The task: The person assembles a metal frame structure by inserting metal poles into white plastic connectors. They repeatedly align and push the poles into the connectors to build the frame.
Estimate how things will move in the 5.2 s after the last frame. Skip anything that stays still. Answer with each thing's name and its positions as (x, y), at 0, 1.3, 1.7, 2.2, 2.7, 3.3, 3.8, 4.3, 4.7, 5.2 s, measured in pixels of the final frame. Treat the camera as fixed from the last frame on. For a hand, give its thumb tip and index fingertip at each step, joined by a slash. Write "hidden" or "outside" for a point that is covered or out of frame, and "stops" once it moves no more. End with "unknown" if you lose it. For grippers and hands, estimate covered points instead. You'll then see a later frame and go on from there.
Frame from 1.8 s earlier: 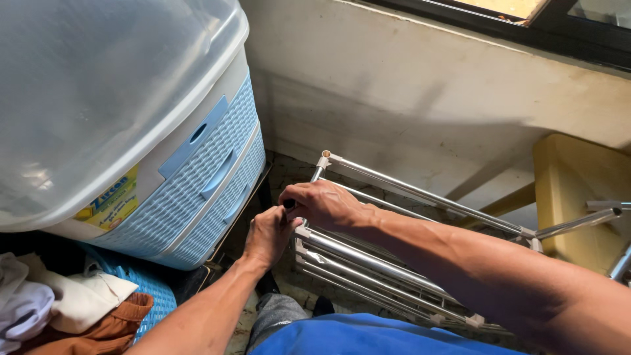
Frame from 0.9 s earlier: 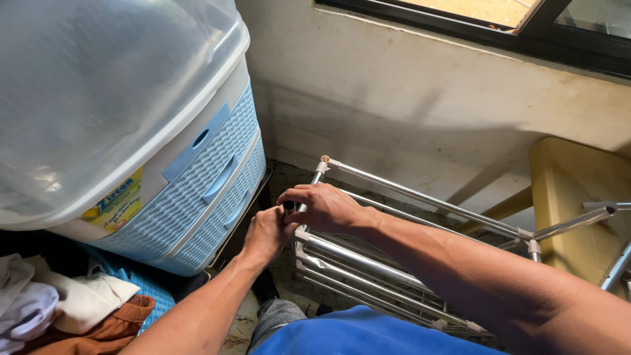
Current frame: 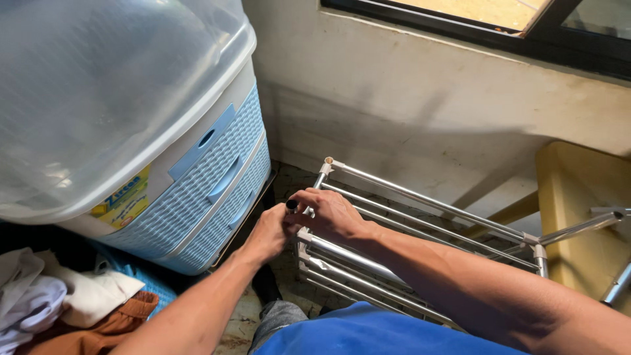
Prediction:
metal tube rack frame: (409, 242) (414, 245) (426, 246) (425, 247) (428, 257) (434, 261) (434, 261) (418, 242) (402, 233) (403, 230)
short metal pole: (294, 210) (304, 225) (304, 225) (304, 225) (304, 225) (304, 225) (304, 225) hidden hidden hidden
short metal pole: hidden hidden (615, 339) (615, 339) (615, 339) (615, 339) (615, 339) (624, 331) (601, 307) (582, 295)
left hand: (296, 225)/(294, 218) (292, 232)/(286, 220) (306, 241)/(296, 236) (338, 248)/(332, 235) (354, 256)/(348, 240) (434, 272)/(427, 255) (514, 308)/(508, 293) (490, 314)/(491, 302) (473, 297)/(470, 288) (480, 289)/(496, 279)
right hand: (288, 222)/(290, 201) (316, 223)/(313, 193) (346, 230)/(349, 207) (396, 256)/(403, 239) (423, 282)/(428, 269) (516, 306)/(519, 300) (603, 341)/outside (630, 304)/(609, 313) (598, 287)/(592, 301) (608, 262)/(584, 280)

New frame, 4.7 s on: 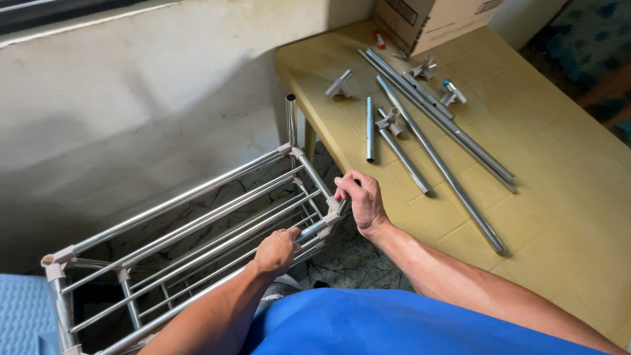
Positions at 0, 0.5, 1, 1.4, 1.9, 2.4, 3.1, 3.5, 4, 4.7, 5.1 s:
metal tube rack frame: (197, 251) (195, 248) (195, 249) (191, 253) (190, 254) (188, 253) (187, 254) (185, 257) (185, 257) (187, 256) (189, 251)
short metal pole: (347, 196) (333, 196) (337, 189) (336, 191) (335, 190) (333, 190) (333, 191) (332, 191) (334, 190) (333, 193) (337, 184)
left hand: (299, 245)/(297, 238) (301, 233)/(311, 213) (299, 232)/(311, 214) (297, 234)/(309, 216) (297, 233)/(309, 218) (307, 229)/(314, 204) (303, 233)/(325, 202) (302, 236)/(324, 203) (302, 236)/(324, 204) (305, 234)/(325, 203) (275, 203)/(274, 196)
right hand: (338, 180)/(343, 194) (332, 155)/(331, 180) (328, 191)/(339, 177) (333, 197)/(340, 185) (327, 193)/(344, 188) (328, 197)/(342, 191) (327, 194)/(342, 188) (322, 192)/(340, 185) (324, 191)/(348, 184) (328, 192)/(343, 189) (318, 189)/(329, 171)

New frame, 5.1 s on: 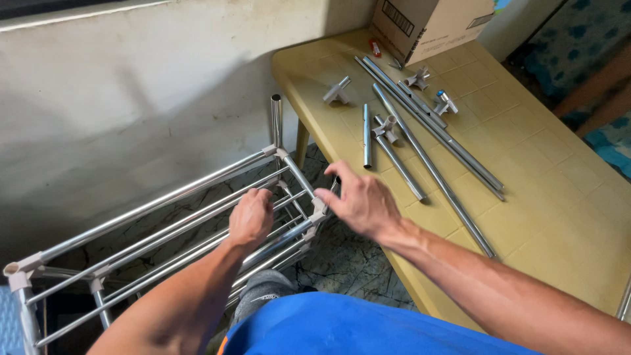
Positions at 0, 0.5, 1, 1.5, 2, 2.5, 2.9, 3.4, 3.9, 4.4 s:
metal tube rack frame: (179, 256) (185, 236) stops
left hand: (270, 207)/(269, 199) (244, 195)/(240, 191) (248, 193)/(242, 194) (247, 190)/(243, 200) (248, 189)/(244, 203) (249, 191)/(248, 199) (253, 188)/(250, 193) stops
right hand: (321, 193)/(331, 175) (294, 187)/(300, 168) (300, 192)/(310, 172) (301, 190)/(305, 165) (301, 192)/(306, 164) (301, 193)/(307, 163) (301, 193)/(306, 162) (299, 195)/(306, 163) (299, 194)/(306, 162) (298, 193)/(299, 159)

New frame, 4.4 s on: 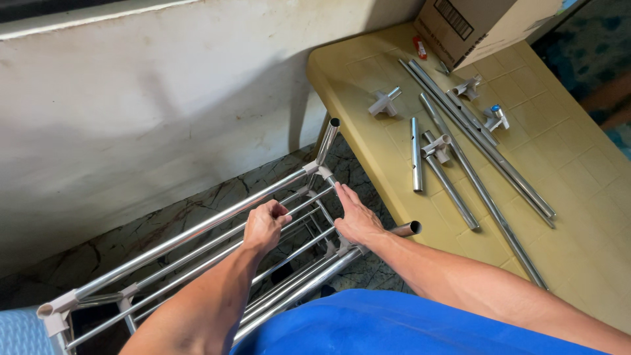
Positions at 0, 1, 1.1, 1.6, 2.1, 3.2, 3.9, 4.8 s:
metal tube rack frame: (217, 266) (217, 266) (218, 265) (215, 266) (217, 271) (218, 265) (217, 276) (219, 280)
left hand: (291, 216)/(286, 213) (289, 218)/(283, 217) (287, 217)/(283, 217) (289, 219)/(283, 218) (312, 240)/(303, 225) (310, 251)/(302, 251) (315, 240)/(309, 244) (317, 246)/(307, 244)
right hand: (341, 223)/(340, 181) (332, 214)/(335, 175) (335, 212)/(334, 173) (340, 209)/(333, 173) (351, 207)/(356, 189) (388, 261)/(377, 260) (350, 211)/(345, 215) (351, 212)/(346, 215)

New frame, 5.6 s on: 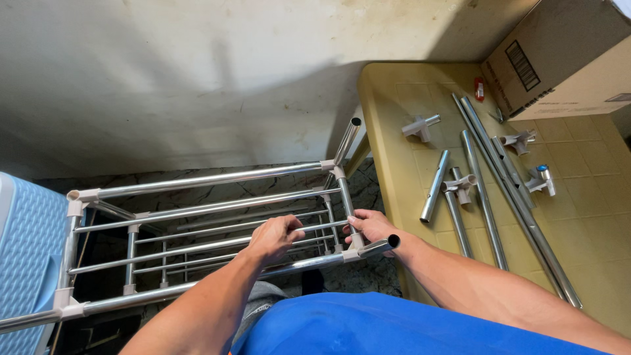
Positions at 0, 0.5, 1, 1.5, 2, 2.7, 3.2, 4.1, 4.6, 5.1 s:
metal tube rack frame: (209, 233) (208, 231) (210, 232) (210, 230) (211, 231) (213, 230) (214, 229) (218, 233) stops
left hand: (305, 235)/(298, 228) (302, 232)/(295, 228) (298, 230)/(290, 238) (302, 226)/(297, 226) (283, 197)/(282, 199) (282, 196)/(281, 197) (314, 212)/(311, 200) (344, 256)/(348, 238) stops
right hand: (351, 218)/(346, 218) (351, 217)/(345, 218) (351, 216)/(345, 217) (349, 208)/(346, 209) (347, 197)/(343, 199) (347, 197)/(343, 198) (349, 201)/(347, 202) (364, 228)/(373, 249) (370, 246)/(369, 240) (369, 256)/(370, 238)

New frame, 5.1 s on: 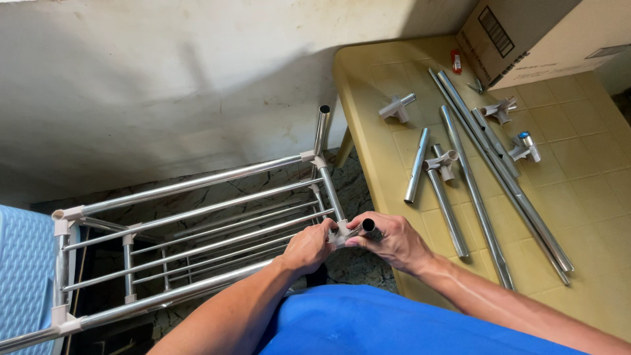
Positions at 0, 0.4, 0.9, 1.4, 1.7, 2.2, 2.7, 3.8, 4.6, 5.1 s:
metal tube rack frame: (202, 240) (198, 241) (197, 241) (197, 240) (197, 242) (198, 240) (197, 243) (195, 241) (194, 243) (187, 246)
left hand: (333, 247)/(333, 227) (329, 250)/(336, 209) (329, 251)/(334, 206) (330, 252)/(333, 204) (330, 254)/(329, 200) (332, 254)/(327, 200) (324, 250)/(314, 199) (310, 258)/(298, 226) (310, 257)/(300, 218) (308, 259)/(298, 218)

